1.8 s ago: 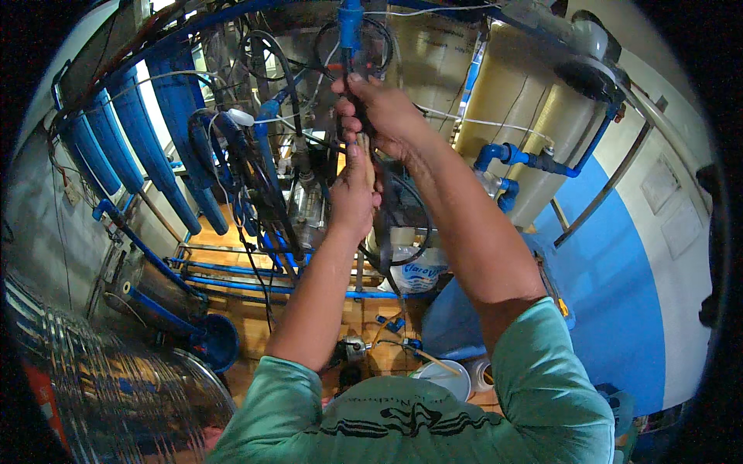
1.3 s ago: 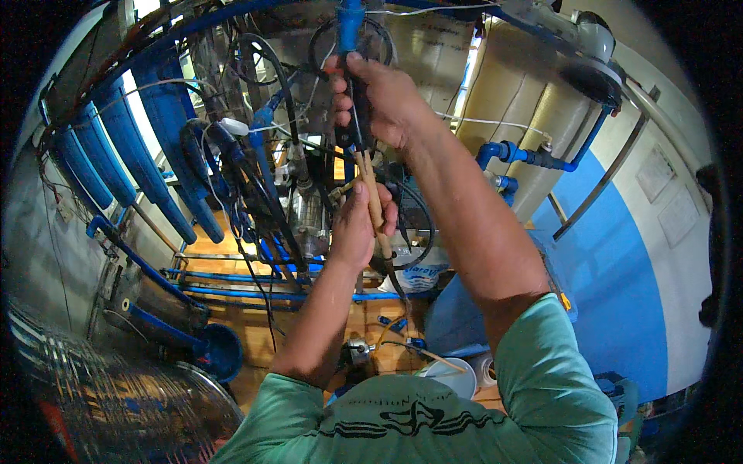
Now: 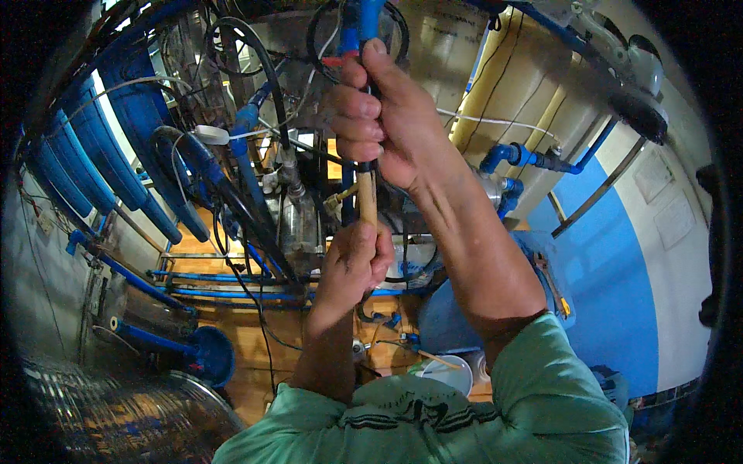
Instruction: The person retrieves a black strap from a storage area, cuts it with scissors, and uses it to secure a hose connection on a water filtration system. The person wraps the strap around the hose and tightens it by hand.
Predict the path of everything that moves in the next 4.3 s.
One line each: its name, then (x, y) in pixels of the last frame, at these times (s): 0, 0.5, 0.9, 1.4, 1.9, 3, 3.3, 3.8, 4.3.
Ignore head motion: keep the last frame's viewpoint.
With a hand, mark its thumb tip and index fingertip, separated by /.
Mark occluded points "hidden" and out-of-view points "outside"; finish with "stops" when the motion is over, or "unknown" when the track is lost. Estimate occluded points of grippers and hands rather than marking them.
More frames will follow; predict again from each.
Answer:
tan hose with black tube end: (367, 197) (355, 191) (344, 183) (376, 189) (388, 193) (391, 194) (383, 181) (386, 186) (360, 197)
black rubber strap: hidden (360, 152) (345, 151) (379, 191) (406, 226) hidden hidden (419, 208) (366, 188)
left hand: (364, 221)/(381, 250) (364, 203)/(353, 204) (334, 188)/(352, 224) (377, 188)/(379, 187) (346, 65)/(382, 79) (333, 40)/(355, 85) (363, 36)/(372, 86) (376, 178)/(389, 171) (349, 174)/(379, 178)
right hand: (374, 43)/(357, 82) (364, 29)/(334, 60) (361, 30)/(345, 67) (405, 149)/(377, 155) (390, 225)/(389, 207) (406, 200)/(373, 234) (374, 193)/(365, 208) (437, 179)/(412, 190) (388, 193)/(381, 174)

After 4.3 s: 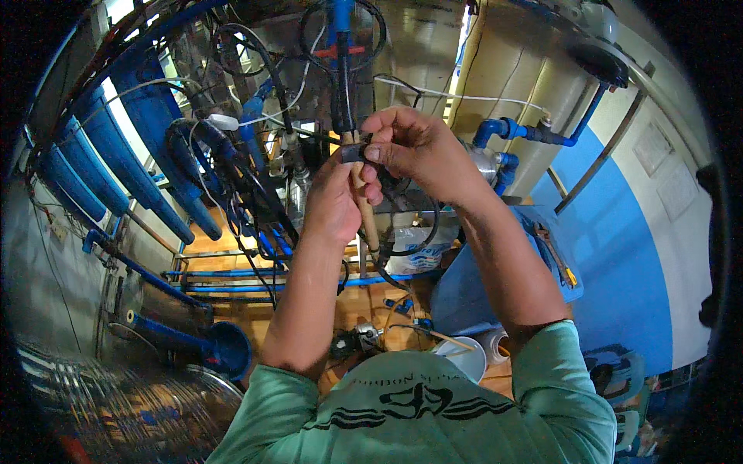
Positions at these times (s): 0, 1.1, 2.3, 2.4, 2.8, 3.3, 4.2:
tan hose with black tube end: (354, 162) (361, 163) (370, 163) (370, 163) (370, 161) stops
black rubber strap: (358, 152) (352, 144) (370, 152) (369, 152) (369, 151) (387, 156) (372, 153)
left hand: (343, 143)/(369, 146) (329, 142)/(371, 153) (346, 146)/(382, 160) (344, 146)/(384, 163) (348, 146)/(382, 171) (343, 147)/(376, 175) (345, 145)/(383, 152)
right hand: (375, 152)/(368, 138) (360, 140)/(371, 141) (381, 153)/(386, 153) (379, 151)/(383, 155) (379, 145)/(391, 149) (414, 163)/(426, 164) (373, 136)/(374, 134)

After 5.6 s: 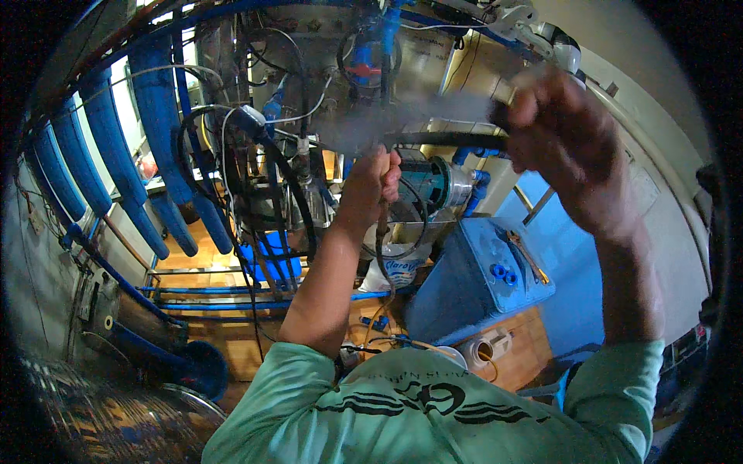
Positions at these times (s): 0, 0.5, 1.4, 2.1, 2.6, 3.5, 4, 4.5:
black rubber strap: (447, 138) (410, 166) (412, 159) (391, 138) (304, 167) (375, 150) (383, 148) (409, 144)
left hand: (380, 144)/(398, 162) (371, 148)/(392, 167) (374, 145)/(397, 143) (387, 141)/(398, 138) (386, 147)/(390, 144) (364, 143)/(388, 157) (367, 144)/(392, 145) (378, 142)/(401, 135)
right hand: (514, 134)/(512, 120) (431, 165)/(432, 160) (434, 134)/(429, 135) (359, 157)/(362, 142) (363, 145)/(353, 132) (369, 156)/(355, 140) (390, 153)/(377, 152) (438, 111)/(430, 124)

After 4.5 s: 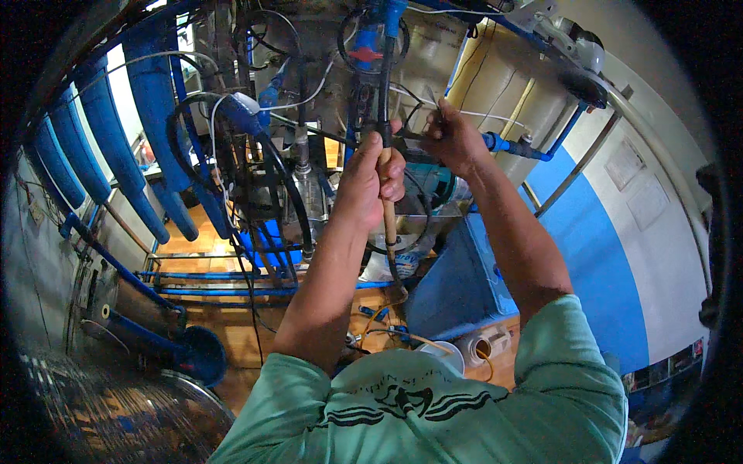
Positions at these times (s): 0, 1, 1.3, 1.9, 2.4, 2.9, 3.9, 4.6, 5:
tan hose with black tube end: (384, 154) (378, 160) (376, 154) (382, 150) (376, 150) (399, 166) (412, 202) (477, 253) (518, 291)
black rubber strap: (406, 135) (321, 167) (332, 140) (428, 146) (373, 137) (401, 153) (431, 194) (487, 255) (526, 305)
left hand: (371, 133)/(396, 125) (376, 130)/(394, 132) (384, 136)/(387, 137) (378, 133)/(394, 149) (364, 131)/(393, 135) (391, 143)/(414, 142) (409, 185)/(418, 204) (475, 257)/(476, 237) (514, 298)/(520, 279)
right hand: (439, 99)/(430, 113) (303, 143)/(324, 135) (291, 120)/(286, 96) (477, 186)/(476, 186) (347, 168)/(343, 166) (364, 203)/(362, 200) (435, 173)/(433, 179) (496, 258)/(492, 256) (530, 314)/(525, 326)

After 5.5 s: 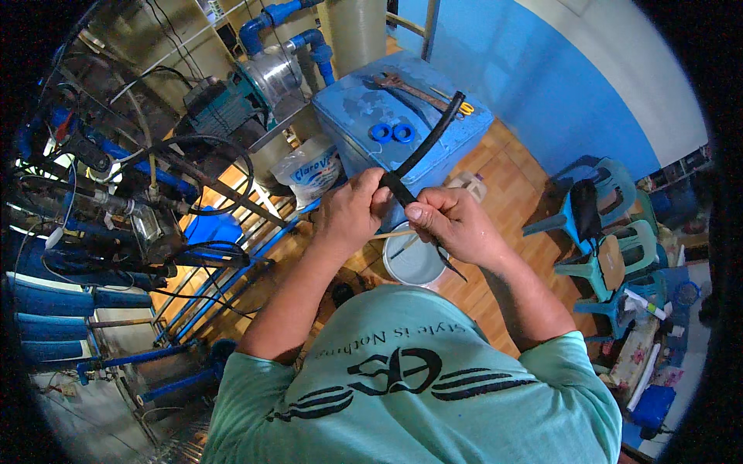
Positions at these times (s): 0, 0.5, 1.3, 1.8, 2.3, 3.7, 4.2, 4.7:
tan hose with black tube end: (389, 182) (377, 188) (393, 200) (397, 192) (384, 282) (407, 294) (423, 294) (429, 301)
black rubber strap: (403, 195) (398, 204) (390, 263) (404, 233) (385, 280) (428, 305) (429, 302) (433, 308)
left hand: (387, 188)/(379, 172) (380, 194)/(366, 185) (406, 198)/(396, 207) (408, 194)/(389, 202) (397, 285)/(376, 304) (405, 301)/(390, 301) (414, 299)/(411, 294) (437, 304)/(424, 312)
right hand: (407, 209)/(419, 230) (400, 218)/(411, 238) (360, 246)/(379, 251) (406, 271)/(421, 274) (409, 271)/(407, 260) (415, 298)/(424, 292) (431, 303)/(437, 304) (440, 303)/(435, 307)

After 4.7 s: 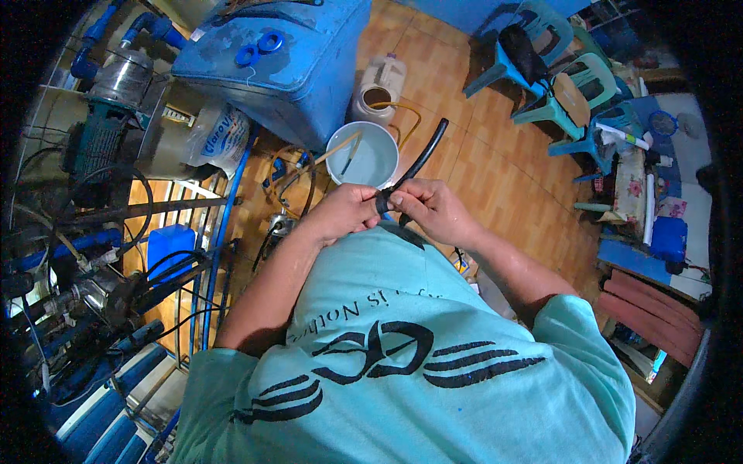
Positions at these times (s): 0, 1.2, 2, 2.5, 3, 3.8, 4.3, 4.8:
tan hose with black tube end: (382, 201) (334, 137) (342, 140) (339, 141) (348, 137) (343, 135) (341, 139) (347, 142)
black rubber strap: (390, 206) (336, 135) (370, 143) (363, 157) (370, 156) (366, 149) (367, 152) (396, 162)
left hand: (393, 200)/(384, 216) (319, 125)/(342, 146) (335, 143)/(348, 156) (335, 145)/(343, 157) (341, 145)/(350, 158) (336, 132)/(344, 157) (332, 133)/(347, 161) (337, 135)/(349, 158)
right hand: (394, 198)/(392, 205) (364, 136)/(365, 126) (369, 144)/(372, 157) (377, 168)/(381, 170) (369, 154)/(364, 160) (358, 144)/(364, 158) (380, 159)/(390, 173) (442, 184)/(453, 199)

